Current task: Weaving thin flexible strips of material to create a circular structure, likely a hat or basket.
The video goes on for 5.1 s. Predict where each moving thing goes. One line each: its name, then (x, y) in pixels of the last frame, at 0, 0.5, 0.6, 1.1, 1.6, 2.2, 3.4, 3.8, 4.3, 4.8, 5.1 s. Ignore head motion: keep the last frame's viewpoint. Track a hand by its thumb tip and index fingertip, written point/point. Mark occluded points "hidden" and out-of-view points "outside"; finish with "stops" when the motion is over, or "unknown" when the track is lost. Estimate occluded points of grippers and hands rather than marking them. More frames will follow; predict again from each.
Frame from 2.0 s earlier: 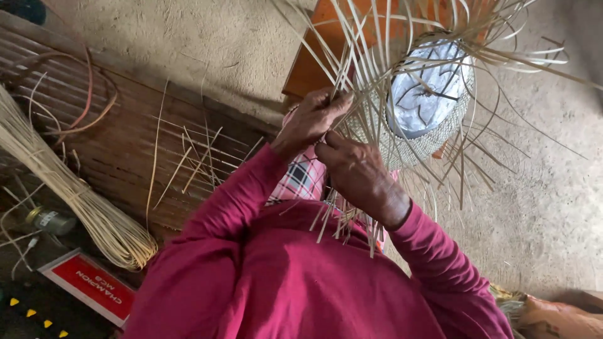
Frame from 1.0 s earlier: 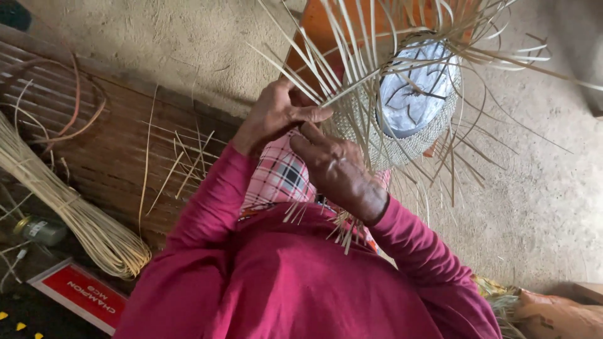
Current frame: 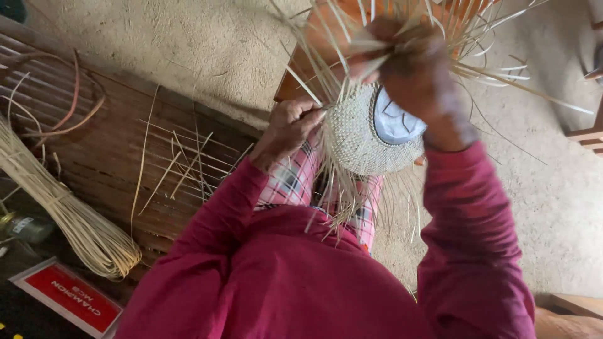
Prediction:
partly woven straw hat on a blue-topped form: (382, 111) (388, 113) (393, 113) (398, 115) (394, 115) stops
left hand: (321, 115)/(323, 119) (324, 115)/(327, 114) (321, 116)/(326, 111) (323, 128)/(327, 119) (314, 120)/(323, 106) (329, 110)/(334, 104) (338, 103)/(339, 102) (339, 97)/(342, 95) (341, 102)/(345, 96) (337, 101)/(335, 108) (352, 106)/(349, 95)
right hand: (361, 49)/(361, 57) (343, 96)/(359, 90) (334, 106)/(338, 108) (333, 99)/(330, 105) (340, 96)/(334, 100) (338, 80)/(336, 90) (344, 97)/(349, 101) (343, 86)/(355, 80) (339, 92)/(343, 84) (348, 100)/(355, 101) (353, 80)/(351, 86)

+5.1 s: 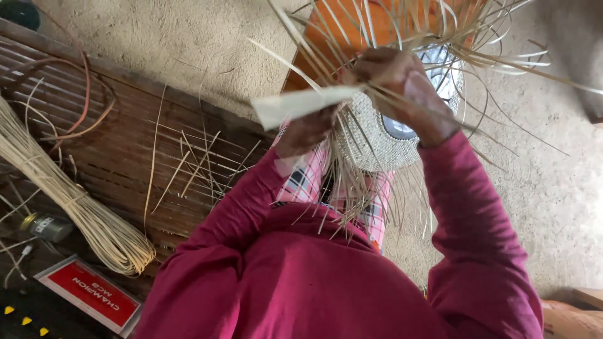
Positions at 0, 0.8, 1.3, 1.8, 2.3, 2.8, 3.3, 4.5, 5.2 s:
left hand: (356, 102)/(353, 92) (340, 96)/(351, 82) (355, 93)/(356, 91) (359, 90)/(361, 94) (354, 87)/(352, 96) (353, 94)/(362, 87) (355, 84)/(352, 99) (364, 83)/(366, 86) (363, 82)/(363, 81)
right hand: (357, 76)/(355, 82) (352, 72)/(353, 76) (361, 92)/(364, 93) (366, 96)/(369, 96) (369, 72)/(370, 79) (353, 71)/(352, 67) (365, 88)/(368, 94) (371, 72)/(372, 74) (376, 84)/(380, 88)

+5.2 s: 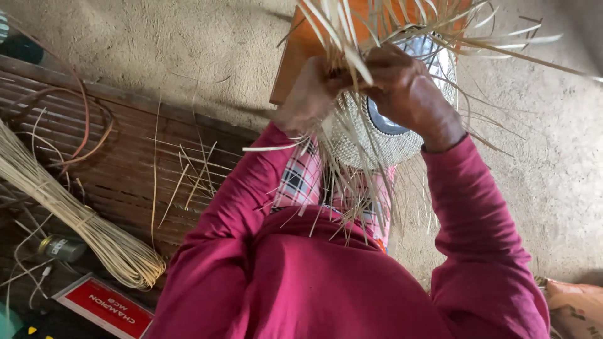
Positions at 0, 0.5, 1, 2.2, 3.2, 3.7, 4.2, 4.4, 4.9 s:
partly woven straw hat on a blue-topped form: (390, 100) (391, 101) (392, 103) (401, 99) (407, 96) (412, 98) (410, 100) (403, 104) (398, 99)
left hand: (350, 79)/(350, 78) (355, 76)/(357, 70) (364, 73)/(366, 65) (331, 60)/(364, 55) (360, 59)/(341, 80) (375, 68)/(370, 73) (374, 61)/(370, 55) (365, 62)/(340, 68) (368, 70)/(370, 62)
right hand: (361, 80)/(365, 84) (363, 59)/(368, 60) (361, 39)/(362, 43) (386, 64)/(392, 74) (360, 77)/(348, 92) (391, 64)/(389, 62) (389, 59)/(388, 67) (368, 65)/(365, 75) (302, 141)/(289, 138)

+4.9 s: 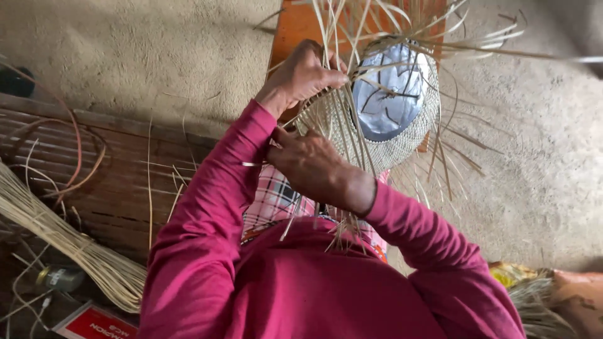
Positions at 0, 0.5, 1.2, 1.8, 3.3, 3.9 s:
partly woven straw hat on a blue-topped form: (375, 105) (373, 105) (373, 102) (363, 108) (371, 111) (369, 109)
left hand: (345, 79)/(347, 71) (336, 89)/(340, 76) (299, 126)/(282, 134) (298, 135)/(299, 137) (297, 132)/(300, 127) (301, 126)/(298, 124)
right hand: (284, 153)/(271, 151) (282, 156)/(276, 154) (296, 165)/(278, 165) (361, 95)/(344, 74) (297, 124)/(303, 122) (309, 106)/(303, 116)

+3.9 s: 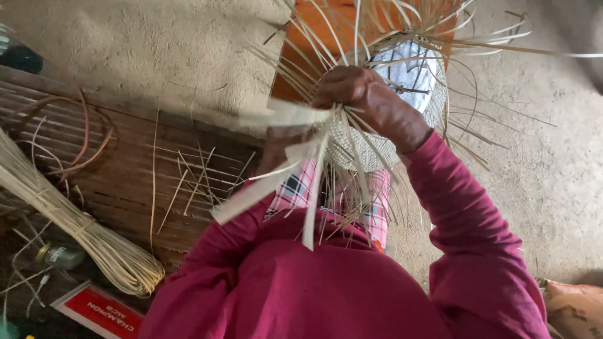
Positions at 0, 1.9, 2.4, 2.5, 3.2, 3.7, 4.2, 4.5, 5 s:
left hand: (312, 119)/(309, 118) (325, 97)/(329, 84) (324, 102)/(328, 92) (322, 100)/(327, 97) (328, 87)/(331, 88) (334, 88)/(336, 86) (337, 87)/(344, 80) (339, 84)/(341, 72) (341, 78)/(344, 79)
right hand: (323, 99)/(317, 108) (325, 77)/(326, 76) (336, 82)/(324, 74) (325, 85)/(321, 74) (335, 80)/(341, 74) (334, 78)/(344, 64) (341, 68)/(354, 72) (354, 71)/(357, 65) (346, 75)/(352, 66)

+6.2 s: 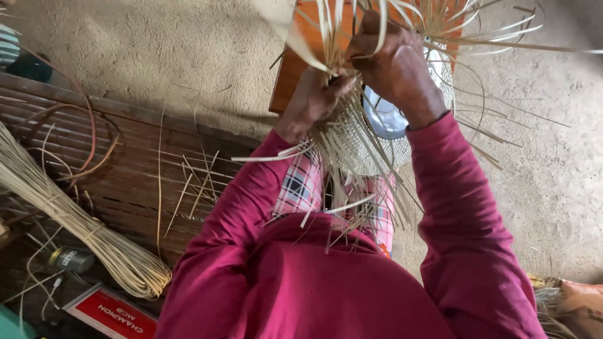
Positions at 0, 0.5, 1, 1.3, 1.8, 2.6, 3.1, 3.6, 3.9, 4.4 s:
partly woven straw hat on a blue-topped form: (386, 107) (384, 107) (387, 102) (397, 98) (391, 100) (374, 102) (369, 108) (280, 178) stops
tied bundle of pale weaving strips: (75, 217) (75, 217) (75, 217) (75, 217) (75, 217) (75, 217) (75, 217) (75, 217) (58, 214) (37, 218)
left hand: (350, 76)/(350, 69) (353, 74)/(355, 76) (319, 55)/(349, 48) (354, 69)/(342, 75) (343, 90)/(328, 88) (294, 97)/(281, 114) (311, 105)/(319, 111) (118, 194)/(102, 216) (106, 227)/(73, 238) (70, 213)/(39, 208)
right hand: (349, 56)/(354, 61) (360, 63)/(365, 62) (362, 104)/(365, 106) (369, 101)/(355, 77) (357, 127)/(335, 112) (333, 159)/(329, 162) (347, 161)/(341, 152) (408, 166)/(395, 145) (337, 273)/(333, 274) (229, 225)/(218, 221)

